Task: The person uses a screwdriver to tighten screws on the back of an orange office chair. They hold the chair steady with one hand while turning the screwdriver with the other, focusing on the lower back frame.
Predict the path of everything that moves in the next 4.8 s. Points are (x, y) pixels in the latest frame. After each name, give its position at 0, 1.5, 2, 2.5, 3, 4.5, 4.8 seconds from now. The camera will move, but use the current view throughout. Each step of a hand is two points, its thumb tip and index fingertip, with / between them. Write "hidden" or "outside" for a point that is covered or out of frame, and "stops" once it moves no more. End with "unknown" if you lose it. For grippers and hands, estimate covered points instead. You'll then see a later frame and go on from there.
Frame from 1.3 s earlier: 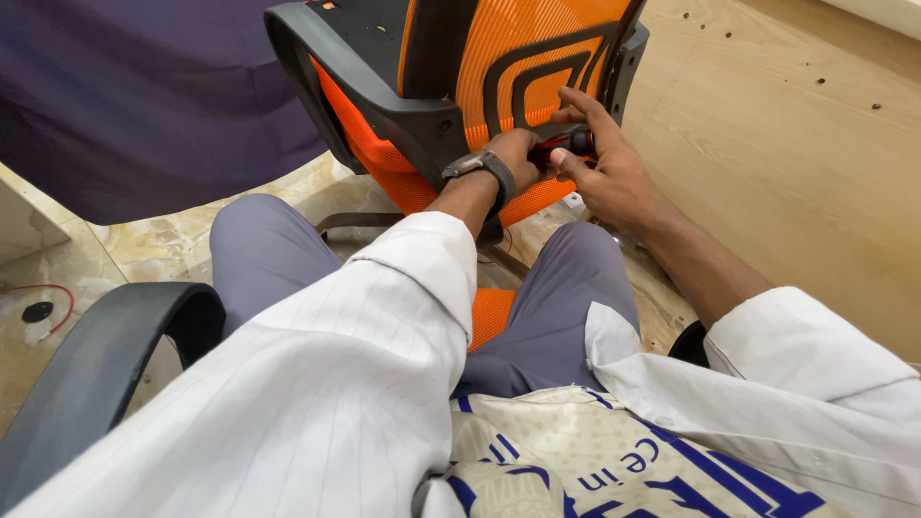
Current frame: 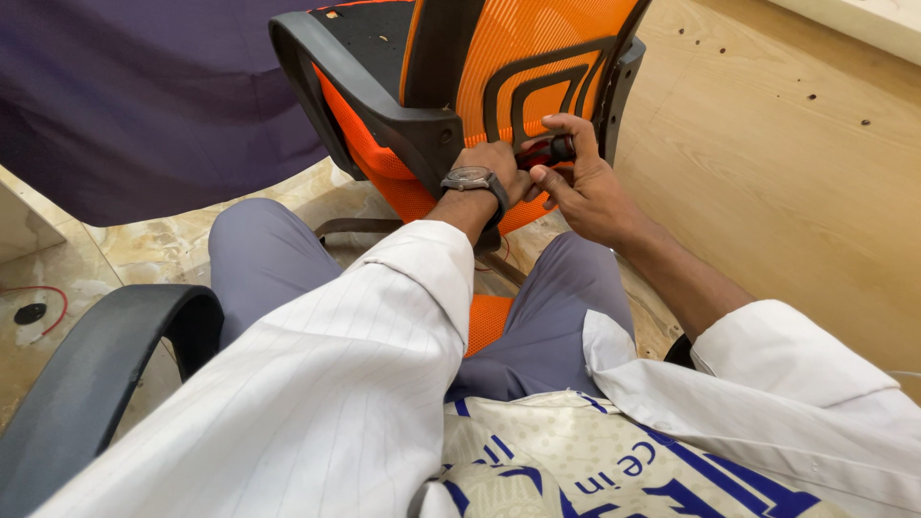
red and black screwdriver: (541, 152) (525, 163) (528, 163) (542, 157) (539, 161) (566, 151) (559, 150)
left hand: (533, 177)/(504, 167) (460, 208)/(443, 213) (523, 202)/(509, 174) (492, 202)/(493, 178) (460, 188)/(378, 178) (548, 175)/(541, 161) (539, 177)/(543, 154)
right hand: (539, 173)/(547, 125) (527, 174)/(544, 126) (538, 153)/(560, 117) (567, 153)/(569, 117) (558, 166)/(564, 131) (565, 151)/(593, 98) (564, 160)/(575, 107)

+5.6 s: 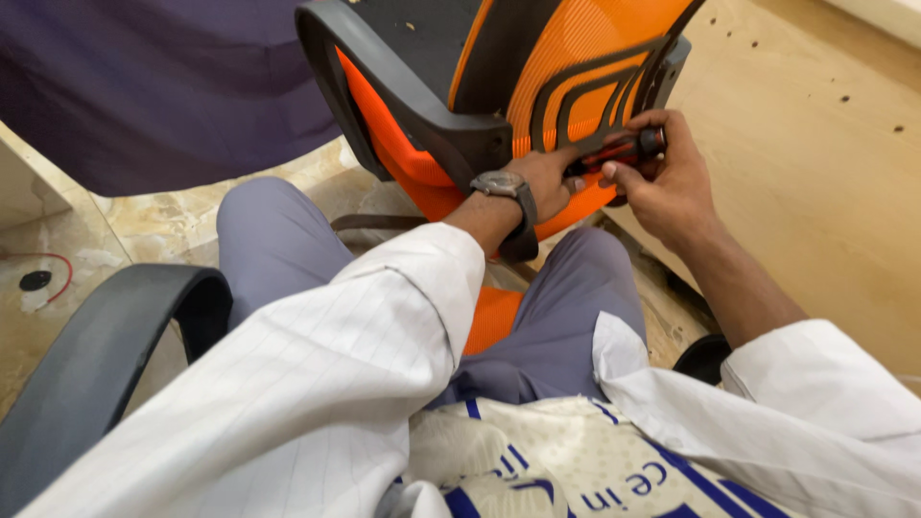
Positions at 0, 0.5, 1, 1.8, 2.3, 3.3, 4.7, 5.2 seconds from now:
red and black screwdriver: (604, 155) (609, 155) (601, 155) (606, 159) (602, 156) (597, 164) (587, 164) (586, 166)
right hand: (609, 167)/(631, 128) (594, 163)/(637, 125) (596, 160)/(623, 135) (589, 167)/(630, 126) (603, 170)/(629, 137) (600, 171)/(623, 132) (597, 172)/(609, 131) (591, 174)/(605, 143)

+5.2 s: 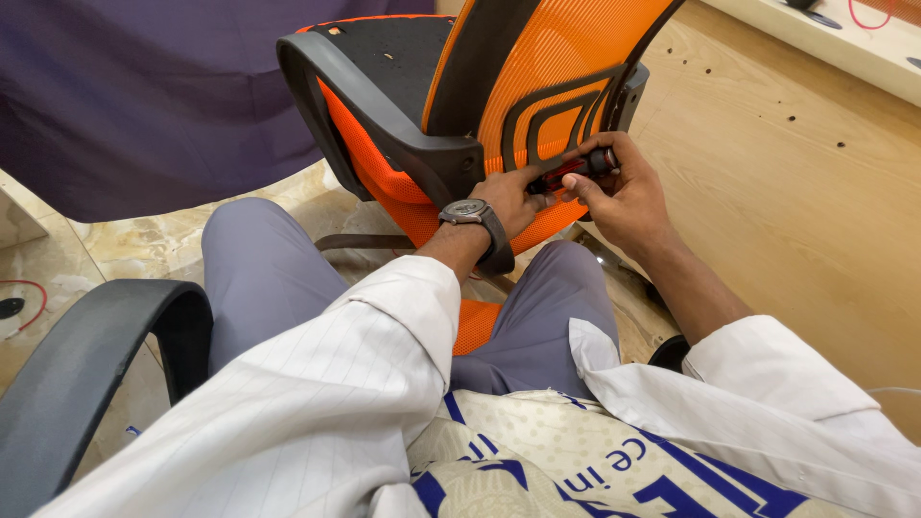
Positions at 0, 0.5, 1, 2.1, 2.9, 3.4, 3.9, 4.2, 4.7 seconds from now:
red and black screwdriver: (563, 174) (572, 171) (569, 174) (572, 168) (571, 163) (571, 169) (579, 165) (580, 170) (571, 180)
left hand: (557, 198)/(548, 171) (554, 199)/(551, 177) (559, 196)/(553, 173) (555, 189)/(558, 162) (554, 192)/(547, 172) (562, 191)/(529, 183) (563, 193)/(535, 182) (564, 197)/(535, 183) (538, 217)/(523, 203)

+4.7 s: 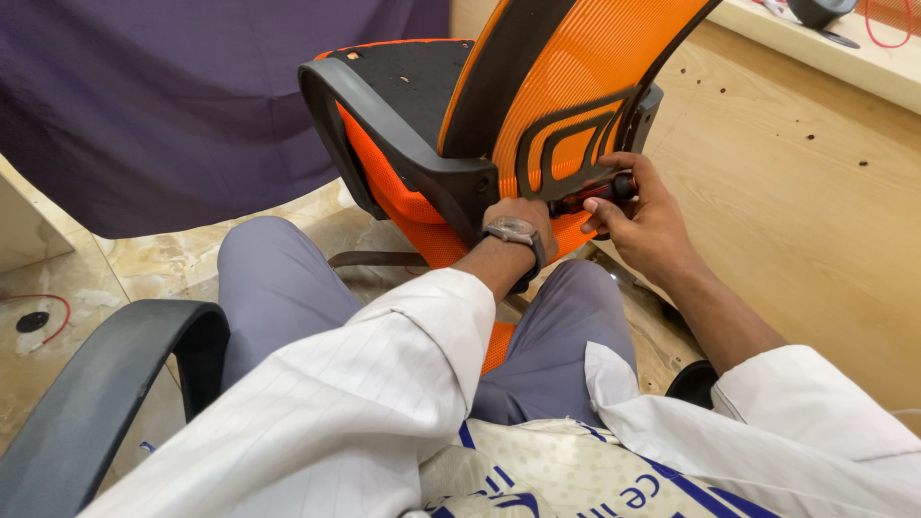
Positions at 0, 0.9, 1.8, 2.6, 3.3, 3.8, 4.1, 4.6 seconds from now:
left hand: (548, 235)/(533, 221) (564, 228)/(540, 204) (557, 214)/(561, 189) (577, 215)/(570, 198) (585, 223)/(567, 206) (578, 222)/(562, 196) stops
right hand: (591, 204)/(602, 161) (578, 200)/(596, 162) (592, 192)/(606, 168) (593, 189)/(604, 179) (586, 190)/(597, 188) (601, 183)/(620, 185) (601, 196)/(611, 158) (607, 193)/(614, 166)

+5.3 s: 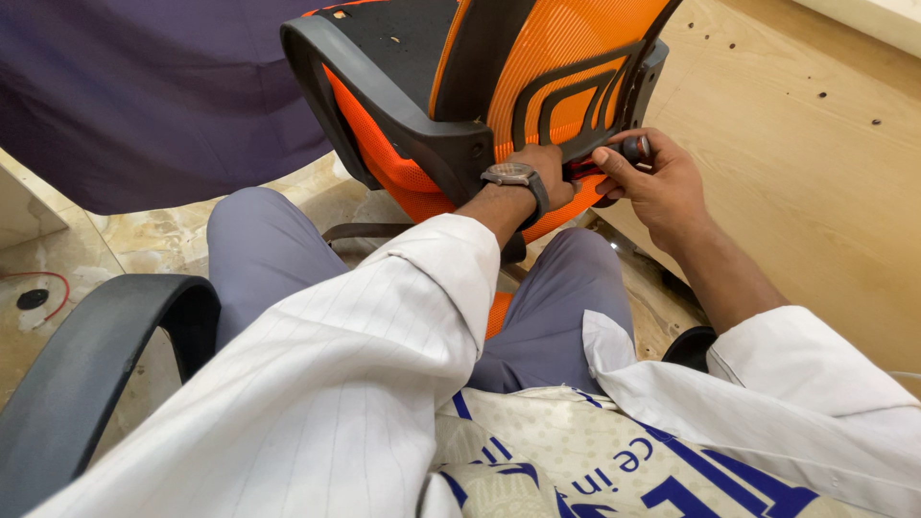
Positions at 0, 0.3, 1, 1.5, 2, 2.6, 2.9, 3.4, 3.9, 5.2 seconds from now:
red and black screwdriver: (596, 163) (593, 159) (596, 162) (596, 164) (588, 163) (579, 170) (573, 171) (565, 160) (560, 172) (564, 169)
left hand: (576, 192)/(555, 169) (566, 186)/(554, 169) (565, 188)/(552, 172) (565, 185)/(554, 173) (561, 190)/(553, 176) (535, 189)/(540, 174) (516, 195)/(525, 197) (529, 178)/(531, 167) (525, 188)/(522, 180) (535, 176)/(533, 162)
right hand: (603, 157)/(609, 145) (614, 160)/(617, 132) (613, 157)/(618, 140) (605, 168)/(608, 146) (591, 161)/(599, 147) (580, 167)/(596, 155) (575, 174)/(587, 134) (570, 159)/(581, 135) (566, 187)/(577, 134) (559, 177)/(574, 149)

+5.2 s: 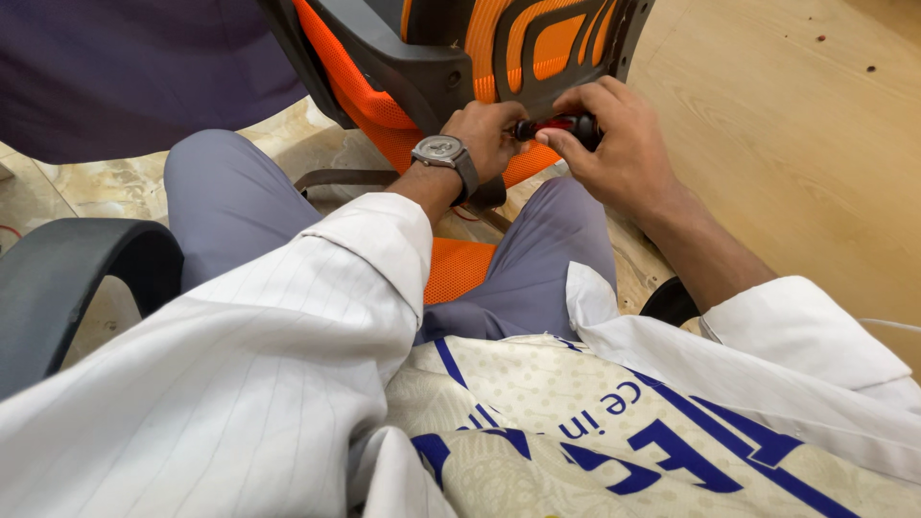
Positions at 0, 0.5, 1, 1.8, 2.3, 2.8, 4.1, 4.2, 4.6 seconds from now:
red and black screwdriver: (550, 129) (536, 131) (553, 135) (573, 135) (573, 134) (565, 146) (561, 141) (559, 141) (557, 132)
left hand: (521, 141)/(519, 126) (498, 145)/(512, 135) (499, 144)/(508, 132) (549, 149)/(532, 132) (549, 160)/(535, 135) (540, 170)/(524, 154) (552, 164)/(532, 142) (551, 163)/(532, 146) (550, 155)/(530, 130)
right hand: (545, 138)/(561, 108) (544, 148)/(550, 118) (555, 146)/(559, 121) (560, 125)/(567, 114) (562, 130)/(564, 127) (553, 165)/(558, 128) (555, 156)/(567, 128) (557, 157)/(570, 136) (565, 135)/(582, 119)

